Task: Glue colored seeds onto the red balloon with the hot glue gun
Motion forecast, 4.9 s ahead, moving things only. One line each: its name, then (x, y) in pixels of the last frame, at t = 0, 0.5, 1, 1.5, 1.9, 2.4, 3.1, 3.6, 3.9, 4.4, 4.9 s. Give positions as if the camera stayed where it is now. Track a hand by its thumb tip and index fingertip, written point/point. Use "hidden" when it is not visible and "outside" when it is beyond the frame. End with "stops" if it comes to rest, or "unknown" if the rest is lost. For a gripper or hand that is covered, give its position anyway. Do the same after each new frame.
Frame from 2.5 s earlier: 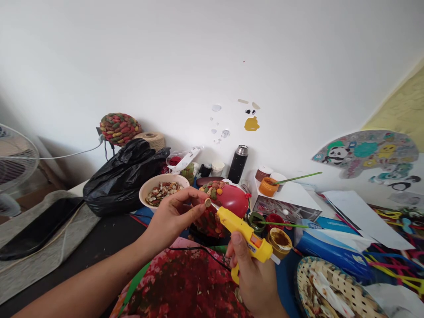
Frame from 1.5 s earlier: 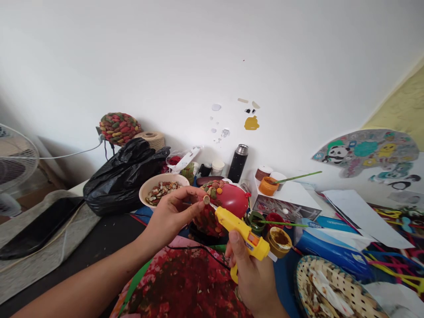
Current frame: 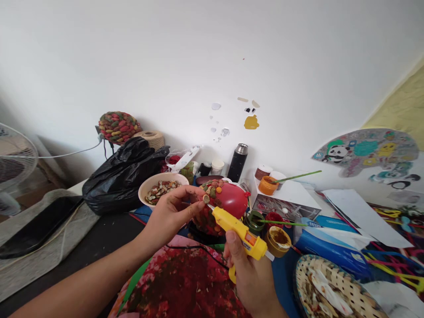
yellow hot glue gun: (237, 229) (239, 228) (237, 227) (268, 216) (271, 216) (265, 216) (263, 215) (259, 215) (260, 215) (259, 214) (263, 216)
small olive-green seed shell: (206, 199) (206, 199) (205, 199) (128, 141) (216, 186) hidden hidden hidden hidden hidden hidden
left hand: (209, 202)/(205, 198) (208, 202)/(205, 198) (208, 201)/(206, 198) (139, 146)/(128, 142) (214, 187)/(216, 186) (219, 193)/(220, 194) (213, 196)/(219, 198) (218, 192)/(219, 196) (217, 193)/(218, 198) (216, 197)/(221, 201) (180, 176)/(179, 175)
right hand: (230, 227)/(226, 258) (231, 226)/(229, 258) (230, 226)/(227, 256) (272, 208)/(249, 229) (276, 209)/(250, 230) (267, 209)/(241, 227) (264, 209)/(237, 228) (260, 210)/(235, 228) (259, 211)/(235, 228) (257, 211)/(234, 228) (264, 211)/(241, 227)

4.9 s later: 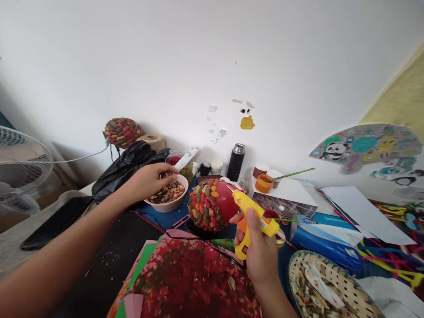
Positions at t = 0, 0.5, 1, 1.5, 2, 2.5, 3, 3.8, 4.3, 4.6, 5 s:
yellow hot glue gun: (252, 212) (252, 211) (256, 209) (245, 215) (236, 218) (248, 210) (245, 214) (228, 223) stops
small green seed shell: hidden hidden hidden (223, 232) (222, 233) (206, 207) (204, 208) (196, 202) stops
left hand: (178, 176)/(178, 175) (169, 194)/(172, 197) (175, 190)/(175, 193) (224, 229)/(220, 242) (224, 226)/(225, 245) (209, 205)/(209, 220) (209, 210)/(207, 214) (198, 204)/(197, 198) stops
right hand: (251, 206)/(233, 222) (249, 211)/(234, 225) (256, 205)/(237, 223) (235, 216)/(225, 224) (221, 218)/(219, 223) (242, 211)/(230, 225) (236, 212)/(225, 225) (216, 224)/(211, 234) (219, 226)/(210, 241) (217, 227)/(213, 246) (217, 224)/(216, 250)

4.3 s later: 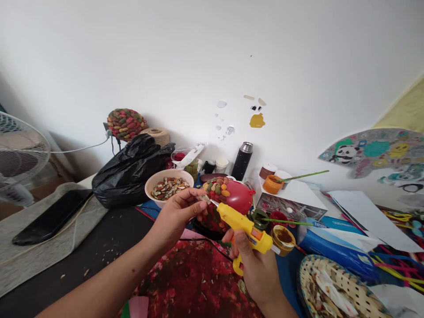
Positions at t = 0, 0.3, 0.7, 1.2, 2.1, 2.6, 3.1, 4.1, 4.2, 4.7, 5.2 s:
left hand: (210, 202)/(206, 198) (210, 203)/(206, 196) (211, 204)/(206, 198) (212, 206)/(205, 199) (212, 206)/(205, 200) (212, 208)/(207, 200) stops
right hand: (237, 228)/(222, 243) (233, 229)/(225, 249) (234, 226)/(228, 253) (232, 225)/(229, 253) (231, 227)/(230, 253) (230, 228)/(230, 255) (231, 228)/(232, 255) (230, 226)/(231, 253) (230, 227)/(231, 254) (229, 227)/(230, 255) (228, 228)/(227, 255)

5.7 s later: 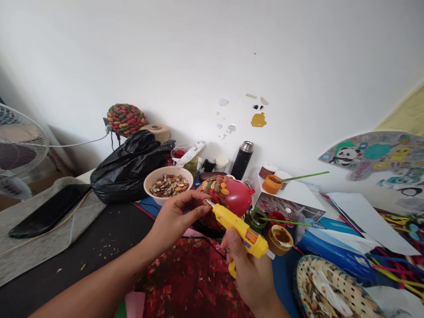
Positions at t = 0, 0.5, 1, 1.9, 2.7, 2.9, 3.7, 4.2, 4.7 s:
yellow hot glue gun: (238, 227) (242, 224) (238, 225) (252, 219) (274, 215) (273, 213) (268, 213) (265, 213) (263, 213)
small green seed shell: (207, 202) (205, 199) (205, 199) (157, 160) hidden hidden hidden hidden hidden
left hand: (214, 209)/(209, 201) (213, 204)/(206, 199) (213, 206)/(206, 200) (164, 161)/(158, 158) (225, 195)/(231, 198) (226, 195)/(229, 197) (218, 194)/(229, 199) (221, 196)/(225, 200) (226, 200)/(232, 198)
right hand: (228, 227)/(222, 249) (235, 223)/(221, 240) (229, 225)/(219, 239) (248, 219)/(231, 232) (278, 210)/(246, 224) (278, 211)/(245, 223) (272, 212)/(240, 226) (265, 211)/(241, 228) (265, 214)/(239, 231)

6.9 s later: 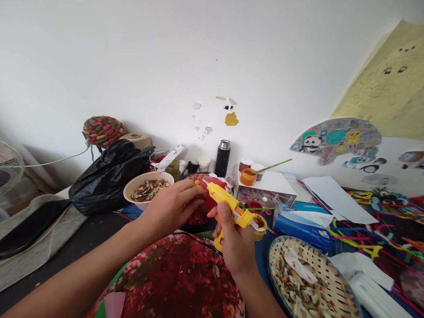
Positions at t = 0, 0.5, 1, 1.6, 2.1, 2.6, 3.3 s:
yellow hot glue gun: (227, 201) (240, 195) (234, 194) (233, 196) (231, 198) (222, 201) (220, 203)
red balloon partly covered with seeds: (205, 201) (198, 198) (194, 195) stops
left hand: (199, 198)/(205, 195) (192, 212)/(191, 178) (189, 203)/(184, 174) (190, 193)/(184, 168) (189, 187)/(193, 168) (189, 180)/(191, 169) (185, 182)/(189, 175)
right hand: (222, 200)/(210, 218) (238, 191)/(222, 207) (231, 190)/(222, 203) (230, 194)/(219, 203) (226, 197)/(216, 204) (214, 203)/(208, 204) (211, 206)/(204, 212)

